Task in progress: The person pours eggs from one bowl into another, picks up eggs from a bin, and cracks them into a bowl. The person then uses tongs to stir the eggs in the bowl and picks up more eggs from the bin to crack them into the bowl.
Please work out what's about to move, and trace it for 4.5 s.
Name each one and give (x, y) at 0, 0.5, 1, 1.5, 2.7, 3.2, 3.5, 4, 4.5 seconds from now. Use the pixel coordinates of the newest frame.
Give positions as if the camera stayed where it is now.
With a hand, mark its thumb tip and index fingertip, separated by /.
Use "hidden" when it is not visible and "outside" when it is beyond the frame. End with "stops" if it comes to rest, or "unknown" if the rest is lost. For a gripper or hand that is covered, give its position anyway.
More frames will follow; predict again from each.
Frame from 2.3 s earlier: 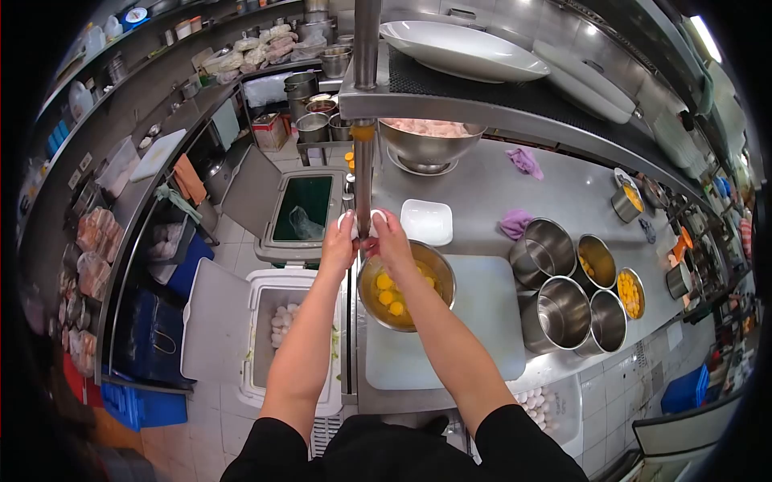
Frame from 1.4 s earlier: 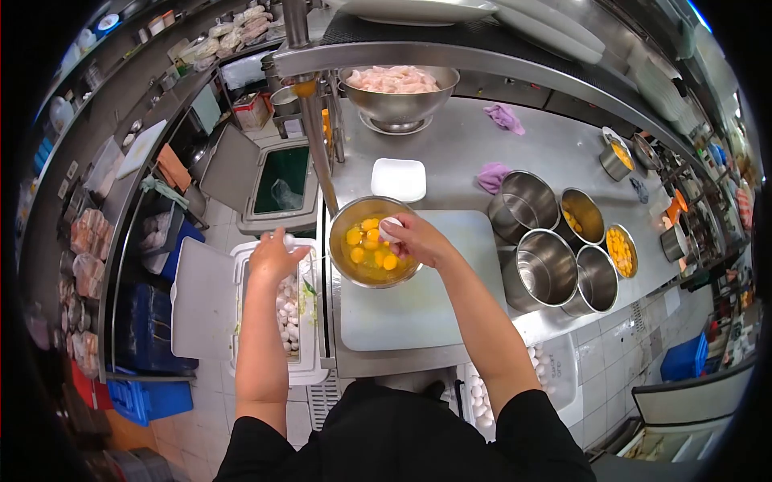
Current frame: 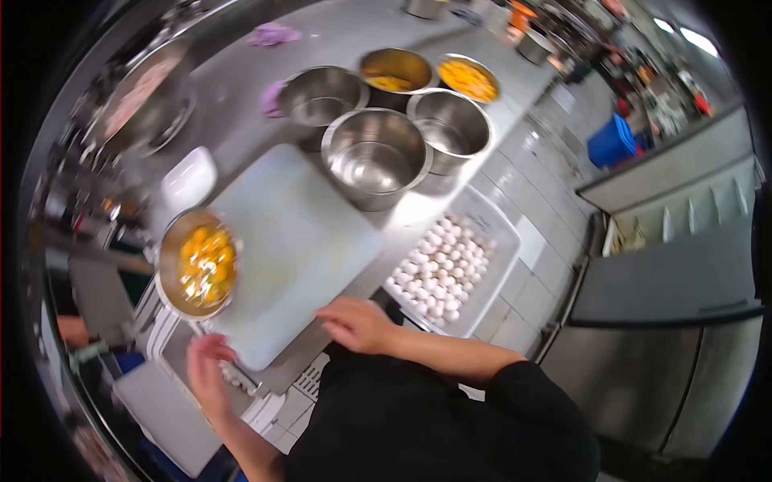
white egg: hidden (451, 251) (457, 240) (342, 321) (156, 291) hidden hidden hidden hidden
white egg: hidden hidden (483, 253) (405, 288) (164, 249) (152, 259) (169, 254) (162, 266) (143, 258)
left hand: (216, 354)/(216, 337) (455, 255)/(450, 247) (458, 245)/(459, 235) (353, 327)/(348, 307) (153, 278)/(153, 273) (140, 333)/(124, 331) (157, 286)/(144, 267) (166, 277)/(155, 247) (153, 277)/(136, 250)
right hand: (330, 323)/(323, 309) (492, 239)/(499, 231) (478, 253)/(484, 247) (406, 296)/(386, 276) (152, 258)/(154, 240) (142, 271)/(145, 257) (160, 248)/(161, 241) (149, 257)/(169, 245) (134, 277)/(129, 231)

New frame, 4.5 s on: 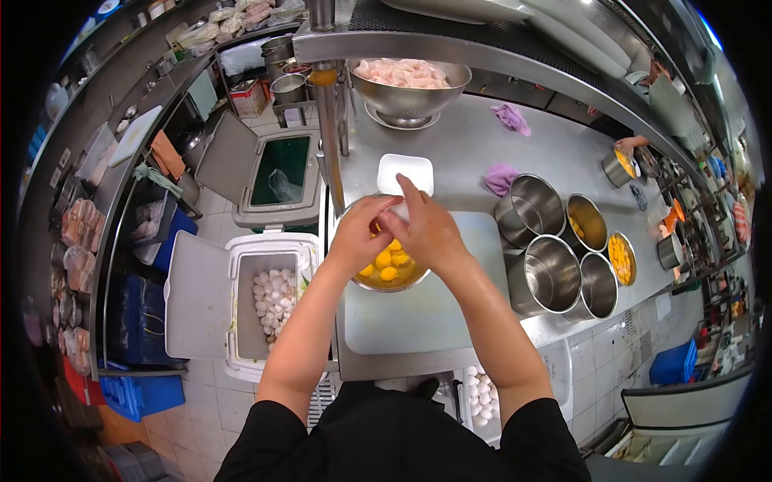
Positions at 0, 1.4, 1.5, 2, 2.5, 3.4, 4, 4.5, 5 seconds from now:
metal tongs: hidden (312, 72) (310, 74) (493, 143) (411, 320) (403, 246) (419, 218) (360, 226) (405, 269)
left hand: (386, 229)/(395, 199) (258, 330)/(253, 314) (265, 328)/(260, 314) (284, 295)/(286, 287) (311, 298)/(316, 293) (286, 312)/(289, 307) stops
right hand: (383, 216)/(402, 182) (430, 46)/(427, 42) (454, 30)/(446, 31) (528, 186)/(516, 177) (452, 356)/(410, 327) (421, 257)/(424, 249) (442, 240)/(450, 219) (380, 247)/(383, 226) (426, 274)/(425, 257)

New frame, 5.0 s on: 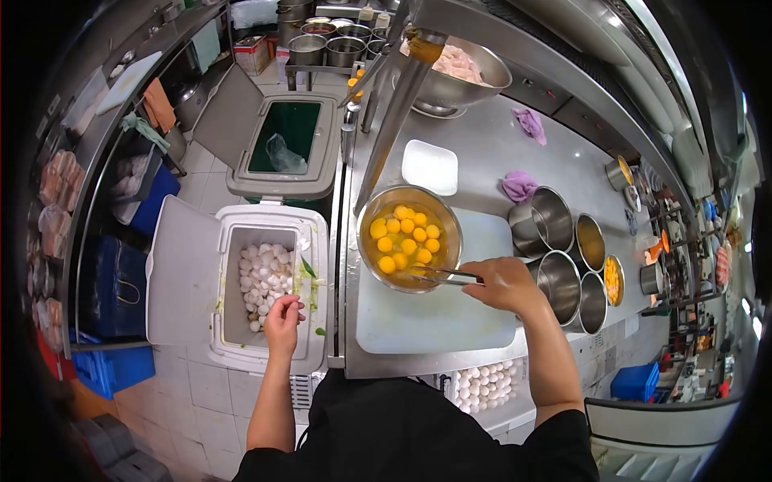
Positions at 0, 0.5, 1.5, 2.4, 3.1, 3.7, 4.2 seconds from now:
metal tongs: (443, 276) (433, 255) (430, 265) (438, 264) (447, 261) (457, 254) (446, 265)
right hand: (466, 285)/(464, 265) (456, 267)/(455, 248) (459, 278)/(457, 254) (459, 274)/(456, 255) (467, 271)/(463, 258) (482, 266)/(480, 248) (467, 272)/(464, 254)

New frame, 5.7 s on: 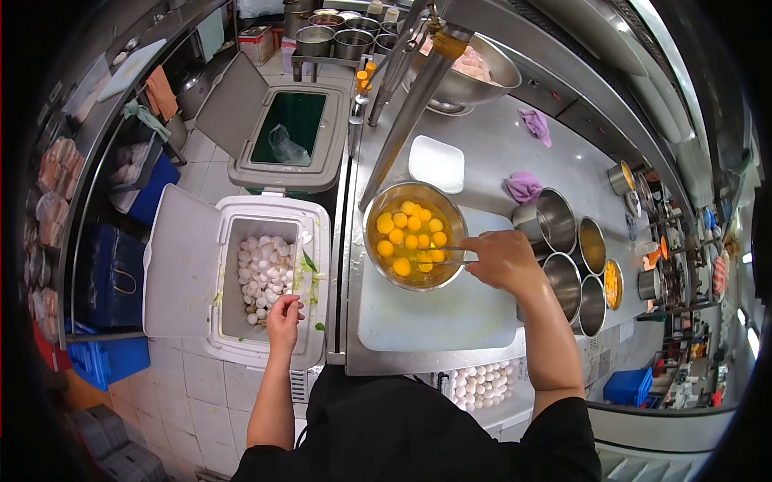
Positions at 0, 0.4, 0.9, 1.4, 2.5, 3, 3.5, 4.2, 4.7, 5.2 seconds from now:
metal tongs: (442, 255) (438, 256) (453, 254) (440, 238) (437, 260) (434, 258) (445, 259) (313, 221) (418, 252) (412, 250)
right hand: (475, 260)/(467, 245) (464, 263)/(459, 249) (478, 260)/(474, 249) (479, 253)/(471, 232) (459, 272)/(457, 255) (455, 268)/(453, 252) (468, 268)/(464, 253) (361, 249)/(350, 214) (436, 281)/(438, 252) (441, 264)/(440, 247)

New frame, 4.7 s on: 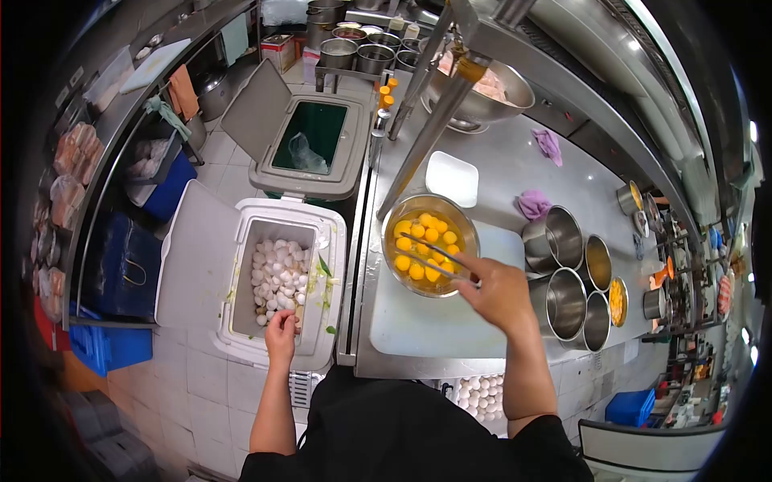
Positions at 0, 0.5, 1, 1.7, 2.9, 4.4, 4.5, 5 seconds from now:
metal tongs: (434, 257) (426, 257) (438, 250) (427, 253) (436, 242) (450, 221) (438, 209) (318, 259)
right hand: (450, 284)/(453, 257) (454, 271)/(453, 256) (462, 261)/(462, 246) (455, 261)/(452, 246) (463, 247)/(455, 230) (482, 237)/(473, 213) (476, 230)/(467, 202) (341, 278)/(332, 247)

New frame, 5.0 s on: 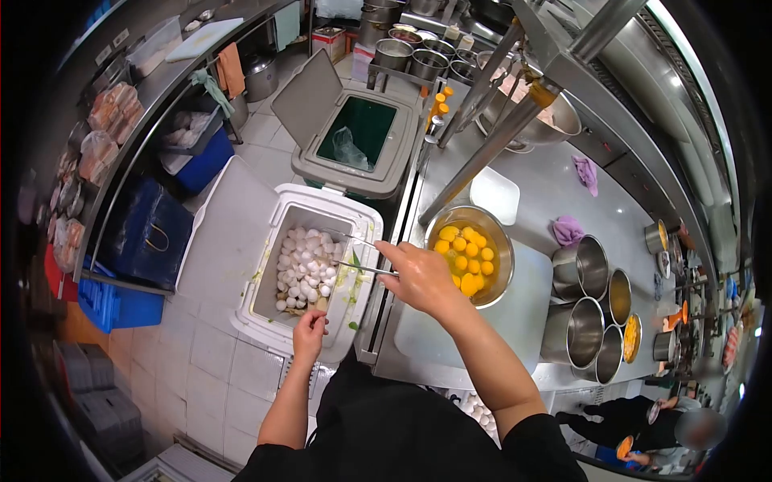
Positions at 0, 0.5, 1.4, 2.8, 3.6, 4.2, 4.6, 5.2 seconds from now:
metal tongs: (359, 254) (390, 263) (504, 207) stops
white egg: hidden hidden hidden hidden hidden (521, 423) (411, 191) (488, 233)
white egg: hidden hidden hidden hidden (471, 462) (497, 440) (520, 231) (505, 240)
left hand: (322, 314)/(325, 312) (343, 304)/(347, 300) (337, 303)/(340, 301) (487, 428)/(487, 425) (463, 436)/(464, 432) (521, 431)/(528, 419) (405, 168)/(413, 188) (497, 215)/(491, 233)
right hand: (382, 276)/(379, 244) (417, 290)/(419, 255) (525, 235)/(541, 223) (470, 457)/(475, 457) (471, 461)/(473, 459) (499, 442)/(502, 428) (531, 229)/(526, 211) (495, 240)/(500, 217)

